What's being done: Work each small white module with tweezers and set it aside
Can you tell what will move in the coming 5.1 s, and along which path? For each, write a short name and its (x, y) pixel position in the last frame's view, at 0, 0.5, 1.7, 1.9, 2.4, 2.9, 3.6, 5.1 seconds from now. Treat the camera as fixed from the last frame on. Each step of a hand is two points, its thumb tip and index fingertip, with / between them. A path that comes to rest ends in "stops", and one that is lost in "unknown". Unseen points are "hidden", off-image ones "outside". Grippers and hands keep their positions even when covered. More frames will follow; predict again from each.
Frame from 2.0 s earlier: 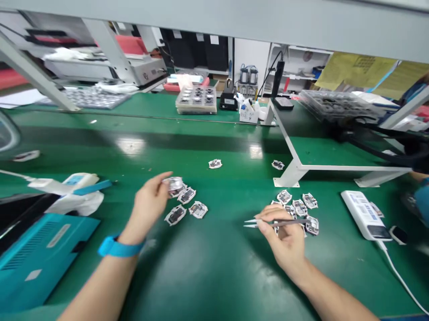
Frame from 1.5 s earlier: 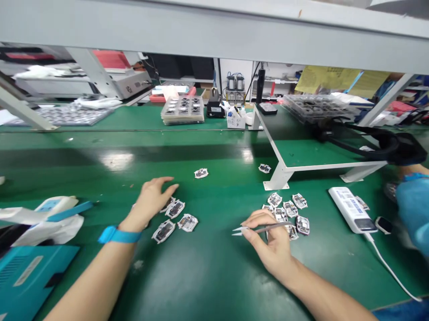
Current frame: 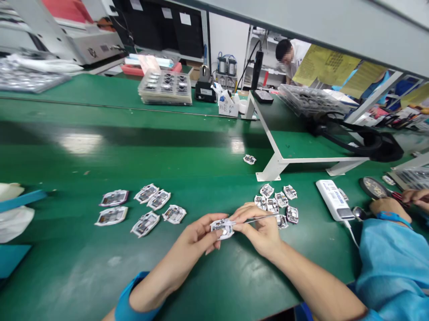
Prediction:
metal tweezers: (252, 219) (250, 219) (249, 211) stops
left hand: (227, 229)/(228, 218) (224, 221)/(228, 217) (223, 218)/(226, 218) (226, 222)/(227, 219) (227, 229)/(228, 219) (229, 229)/(229, 219) (229, 229)/(228, 218) (222, 223)/(228, 218)
right hand: (232, 226)/(234, 226) (231, 224)/(233, 224) (235, 214)/(239, 215) (236, 214)/(238, 214) (235, 213)/(239, 213) (236, 214)/(241, 213) (235, 214)/(238, 216) (235, 213)/(237, 214)

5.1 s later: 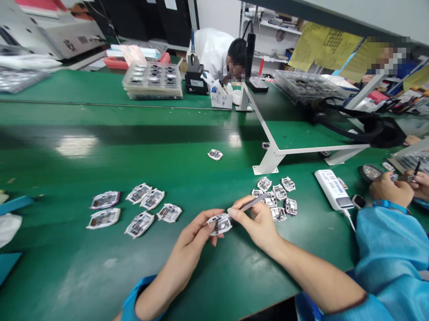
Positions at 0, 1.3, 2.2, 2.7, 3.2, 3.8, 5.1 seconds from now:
metal tweezers: (245, 208) (245, 208) (246, 208) (247, 207) (248, 216) (250, 212) (249, 204)
small white module: (220, 224) (220, 224) (220, 224) (217, 222) (54, 212) (73, 217) (73, 217)
small white module: (215, 154) (215, 154) (215, 154) (215, 154) (215, 154) (215, 154) (215, 220)
left hand: (217, 220)/(223, 214) (218, 225)/(223, 214) (219, 226)/(223, 212) (221, 226)/(222, 209) (88, 203)/(78, 204) (155, 179)/(145, 166) (221, 218)/(221, 208)
right hand: (229, 210)/(232, 210) (228, 211)/(232, 211) (229, 210)/(232, 212) (234, 209)/(236, 209) (237, 217)/(238, 215) (237, 213)/(238, 212) (234, 206)/(237, 205)

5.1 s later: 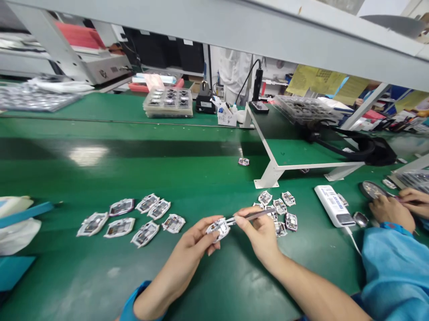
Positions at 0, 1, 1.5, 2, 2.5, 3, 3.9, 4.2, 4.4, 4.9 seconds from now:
left hand: (224, 229)/(223, 220) (221, 231)/(225, 225) (220, 227)/(224, 226) (226, 235)/(226, 227) (226, 237)/(227, 227) (226, 239)/(226, 227) (219, 226)/(224, 226) (219, 228)/(224, 230) (218, 231)/(224, 228) (220, 236)/(226, 230)
right hand: (236, 218)/(238, 216) (230, 228)/(230, 227) (232, 220)/(235, 222) (231, 221)/(234, 220) (232, 219)/(236, 220) (232, 221)/(235, 221) (230, 226)/(232, 226) (227, 226)/(231, 227) (230, 223)/(233, 224) (231, 222)/(233, 223)

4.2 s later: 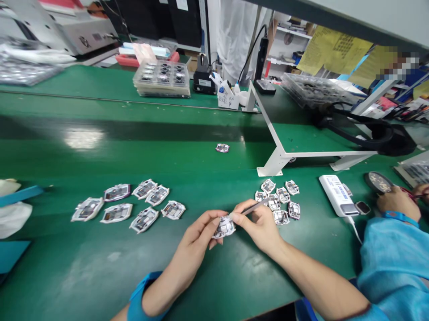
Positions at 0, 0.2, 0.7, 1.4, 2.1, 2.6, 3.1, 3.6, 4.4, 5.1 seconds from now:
small white module: (224, 227) (224, 224) (225, 224) (224, 223) (222, 222) (60, 243) (74, 236) stops
small white module: (222, 148) (222, 148) (222, 148) (222, 148) (222, 148) (222, 148) (222, 148) (207, 146) (223, 222) (218, 224)
left hand: (221, 217)/(226, 218) (221, 220)/(226, 216) (222, 224)/(228, 218) (224, 225)/(229, 216) (228, 228)/(228, 212) (92, 230)/(82, 232) (161, 181)/(150, 168) (204, 147)/(201, 141) (224, 220)/(225, 210) (225, 220)/(226, 214)
right hand: (230, 215)/(234, 216) (233, 212)/(236, 212) (234, 211)/(236, 212) (233, 211)/(235, 212) (236, 211)/(237, 212) (241, 217)/(242, 214) (238, 216)/(240, 216) (240, 214)/(241, 213) (235, 212)/(238, 210) (231, 221)/(234, 220)

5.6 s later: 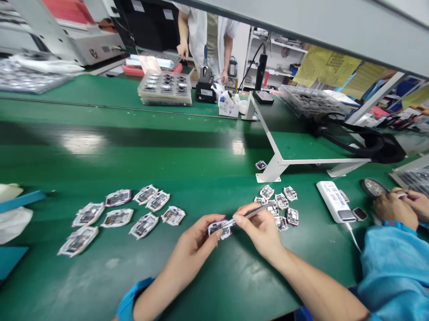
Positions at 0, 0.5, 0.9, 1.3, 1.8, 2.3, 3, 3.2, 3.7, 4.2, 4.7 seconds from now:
left hand: (226, 231)/(226, 221) (226, 233)/(226, 220) (226, 233)/(227, 221) (227, 234)/(227, 220) (225, 223)/(226, 220) (219, 221)/(225, 219) (220, 222)/(225, 221) (221, 224)/(226, 221) (223, 229)/(228, 223) stops

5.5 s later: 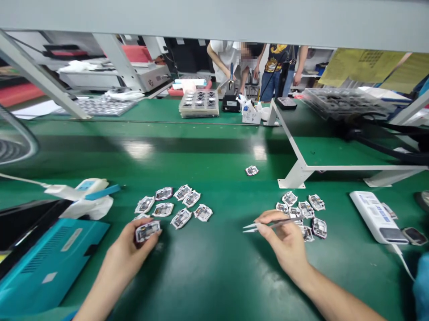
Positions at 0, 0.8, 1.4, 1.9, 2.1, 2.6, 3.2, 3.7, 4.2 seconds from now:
metal tweezers: (271, 224) (270, 228) (281, 219) (274, 217) (272, 217) (273, 214) (273, 236) (272, 239) (270, 220)
small white module: (251, 170) (251, 170) (247, 202) (244, 225) stops
left hand: (163, 229)/(154, 222) (245, 178)/(239, 168) (252, 208)/(249, 194) (251, 237)/(247, 216) (251, 240)/(248, 218) (253, 240)/(249, 218) (253, 239)/(250, 219) (242, 226)/(249, 219) (242, 225)/(248, 218)
right hand: (258, 226)/(260, 224) (255, 227)/(257, 226) (266, 218)/(269, 216) (259, 216)/(261, 214) (257, 217)/(259, 215) (258, 213)/(260, 215) (249, 233)/(249, 234) (247, 236)/(243, 236) (256, 222)/(256, 222)

